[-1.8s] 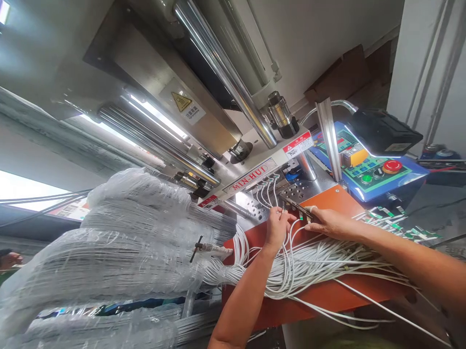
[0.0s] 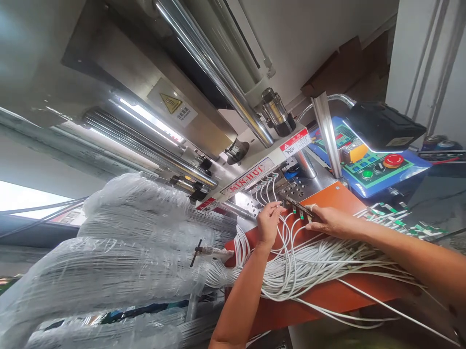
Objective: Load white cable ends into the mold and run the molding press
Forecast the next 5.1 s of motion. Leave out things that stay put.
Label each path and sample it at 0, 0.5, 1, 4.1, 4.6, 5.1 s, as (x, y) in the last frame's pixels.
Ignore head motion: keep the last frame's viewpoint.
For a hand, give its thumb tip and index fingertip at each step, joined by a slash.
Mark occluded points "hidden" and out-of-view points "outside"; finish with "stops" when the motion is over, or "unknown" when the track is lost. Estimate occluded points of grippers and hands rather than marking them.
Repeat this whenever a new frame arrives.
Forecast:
metal connector fixture bar: (302, 208) (302, 207) (303, 209) hidden (318, 213) (318, 213)
bunch of white cables with molded ends: (267, 192) (267, 192) (267, 192) hidden (230, 222) (236, 227)
left hand: (281, 207)/(280, 203) (287, 210)/(290, 208) (287, 209)/(290, 208) unknown

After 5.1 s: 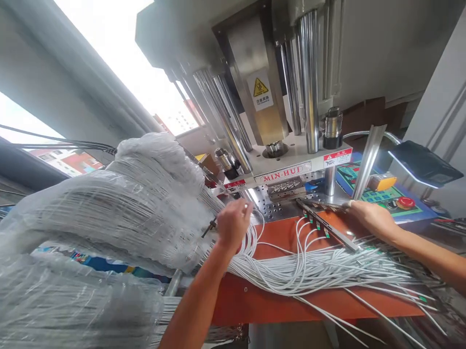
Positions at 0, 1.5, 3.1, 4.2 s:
metal connector fixture bar: (327, 227) (313, 220) hidden (296, 186)
bunch of white cables with green ends: (304, 236) (301, 238) (282, 210) (284, 221)
bunch of white cables with molded ends: (251, 215) (247, 229) stops
left hand: (254, 206)/(251, 206) (302, 221)/(305, 213) (269, 189)/(270, 185) (294, 198)/(291, 196)
right hand: (350, 211)/(353, 214) (327, 233)/(320, 223) (293, 187)/(289, 187) (299, 185)/(299, 187)

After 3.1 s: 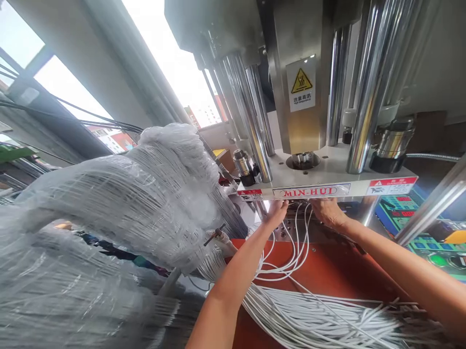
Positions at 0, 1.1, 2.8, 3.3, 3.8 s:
bunch of white cables with green ends: (299, 231) (299, 245) (299, 242) (301, 248) (300, 241)
left hand: (286, 202)/(288, 198) (316, 219)/(312, 216) (311, 206)/(315, 204) (312, 210)/(315, 208) (306, 212)/(310, 207)
right hand: (316, 205)/(310, 204) (324, 205)/(323, 206) unknown

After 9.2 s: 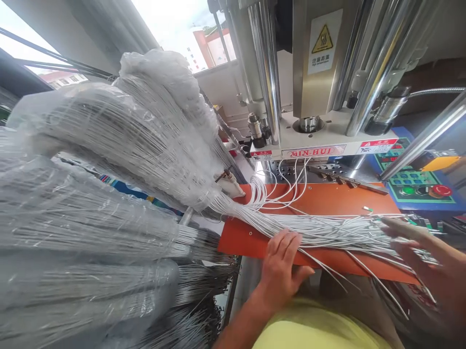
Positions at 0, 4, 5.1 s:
bunch of white cables with green ends: hidden (316, 267) (364, 226)
left hand: (308, 269)/(300, 239) (353, 253)/(355, 257) (408, 226)/(387, 220)

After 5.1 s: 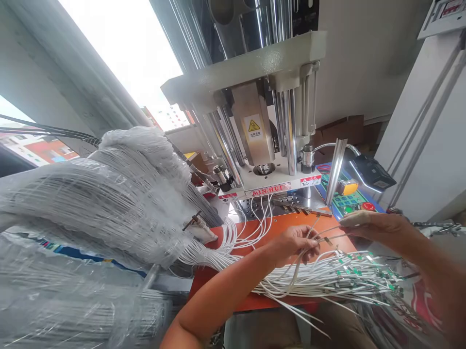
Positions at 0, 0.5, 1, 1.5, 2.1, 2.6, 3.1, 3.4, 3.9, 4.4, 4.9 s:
metal connector fixture bar: (303, 209) (303, 209) (303, 209) (297, 212) (297, 220) stops
bunch of white cables with green ends: (303, 250) (303, 248) (295, 250) (289, 239) (288, 246) (290, 248) (292, 251) (295, 251) (284, 248) (283, 243) (287, 245)
left hand: (324, 244)/(319, 241) (329, 237)/(321, 238) (314, 238)/(312, 238) (301, 233)/(301, 233) (305, 235)/(299, 240) (303, 234)/(302, 240) (302, 233)/(302, 238) (304, 229)/(305, 238) (285, 224)/(290, 228) (284, 219)/(284, 221) (299, 227)/(297, 229)

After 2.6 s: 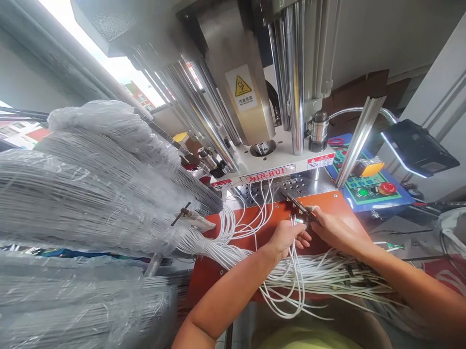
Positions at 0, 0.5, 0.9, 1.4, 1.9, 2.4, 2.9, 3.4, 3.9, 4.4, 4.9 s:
bunch of white cables with green ends: (293, 240) (295, 244) (299, 244) (287, 240) (285, 235) (290, 238) (290, 239) (286, 231) (289, 232) (288, 232) (285, 227)
left hand: (309, 226)/(308, 232) (307, 224)/(308, 230) (310, 220)/(311, 230) (288, 214)/(293, 217) (287, 209)/(286, 210) (304, 218)/(302, 219) (303, 215)/(302, 217) (288, 204)/(287, 207) (295, 210)/(299, 211) (294, 207)/(298, 207) (272, 196)/(267, 197)

